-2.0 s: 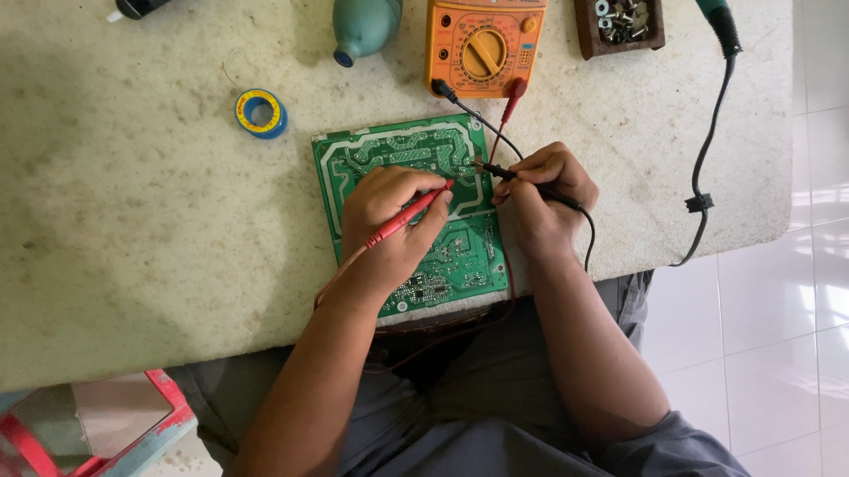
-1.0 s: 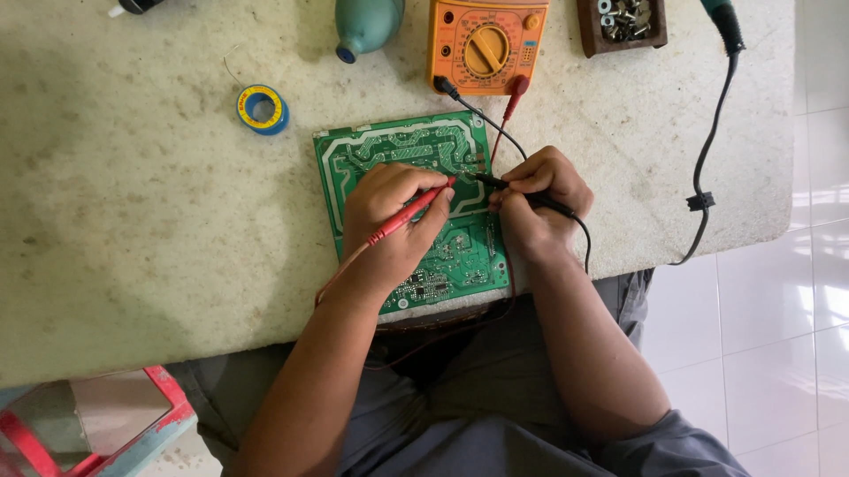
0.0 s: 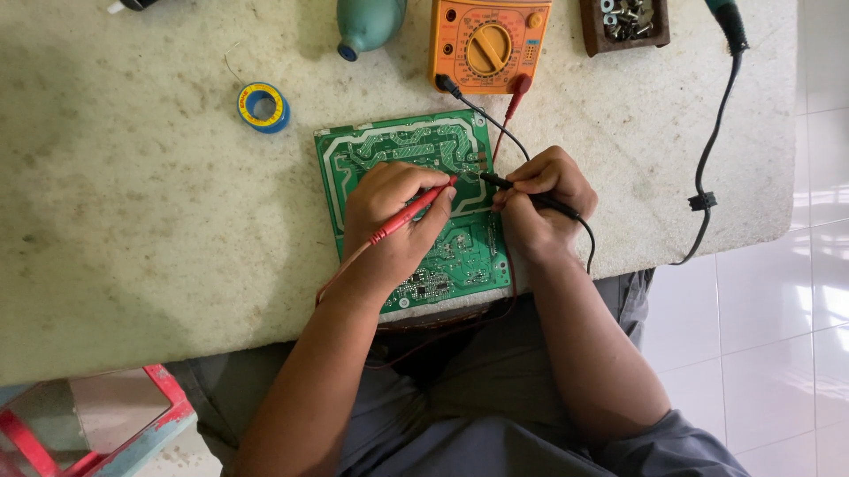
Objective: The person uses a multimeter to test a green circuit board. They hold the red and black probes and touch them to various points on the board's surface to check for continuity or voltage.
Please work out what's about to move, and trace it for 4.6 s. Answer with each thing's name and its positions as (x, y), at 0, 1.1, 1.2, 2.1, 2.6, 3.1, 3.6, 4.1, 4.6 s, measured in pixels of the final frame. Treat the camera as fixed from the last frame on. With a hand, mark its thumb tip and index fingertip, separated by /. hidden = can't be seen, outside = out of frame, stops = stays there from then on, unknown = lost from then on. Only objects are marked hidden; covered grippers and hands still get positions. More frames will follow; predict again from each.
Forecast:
black multimeter probe: (525, 192) (524, 192) (523, 192) (514, 181) (513, 179) (502, 196) stops
left hand: (451, 187)/(451, 185) (432, 172)/(432, 169) (431, 171)/(432, 168) (431, 172)/(432, 168) (431, 172)/(432, 168) (432, 171)/(431, 168) (432, 172)/(431, 170) stops
right hand: (519, 189)/(523, 195) (518, 188)/(522, 194) (518, 189)/(522, 194) (501, 174)/(509, 180) (500, 174)/(509, 180) (486, 182)/(492, 191) stops

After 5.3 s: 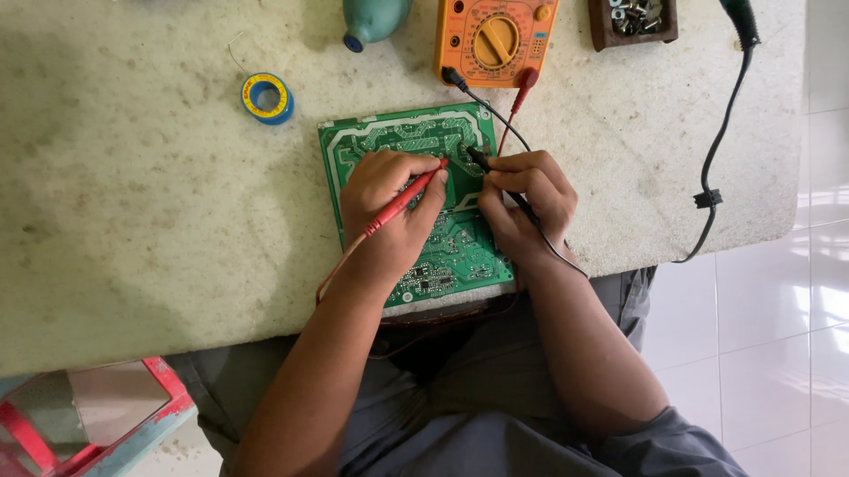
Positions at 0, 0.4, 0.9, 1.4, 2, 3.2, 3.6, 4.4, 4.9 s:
black multimeter probe: (503, 184) (503, 184) (502, 183) (502, 183) (516, 197) stops
left hand: (443, 168)/(442, 168) (442, 168)/(442, 168) (440, 163)/(439, 159) stops
right hand: (492, 172)/(491, 183) (492, 170)/(491, 181) (491, 171)/(491, 181) (491, 172)/(490, 180) (509, 186)/(509, 198) stops

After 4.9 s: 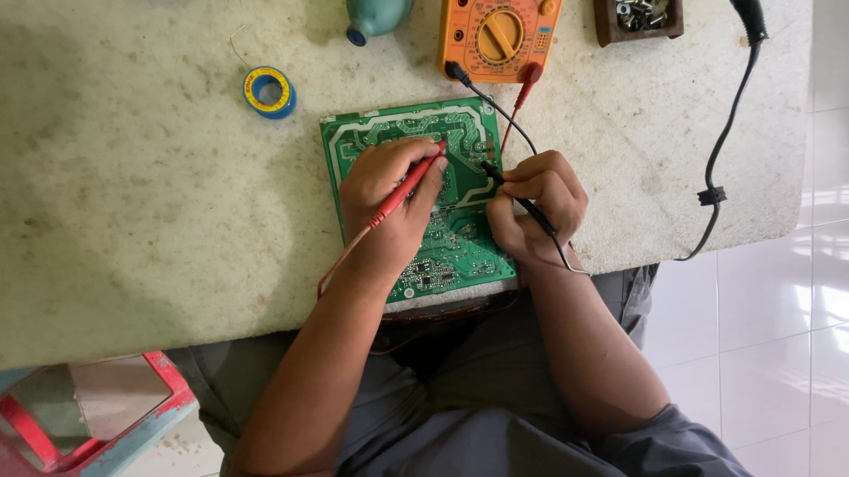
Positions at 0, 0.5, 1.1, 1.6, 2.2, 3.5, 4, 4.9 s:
left hand: (442, 155)/(440, 149) (441, 156)/(439, 151) (442, 156)/(441, 150) (442, 157)/(441, 151) (440, 156)/(441, 146) (440, 156)/(446, 136) (440, 155)/(447, 138) (449, 162)/(457, 145)

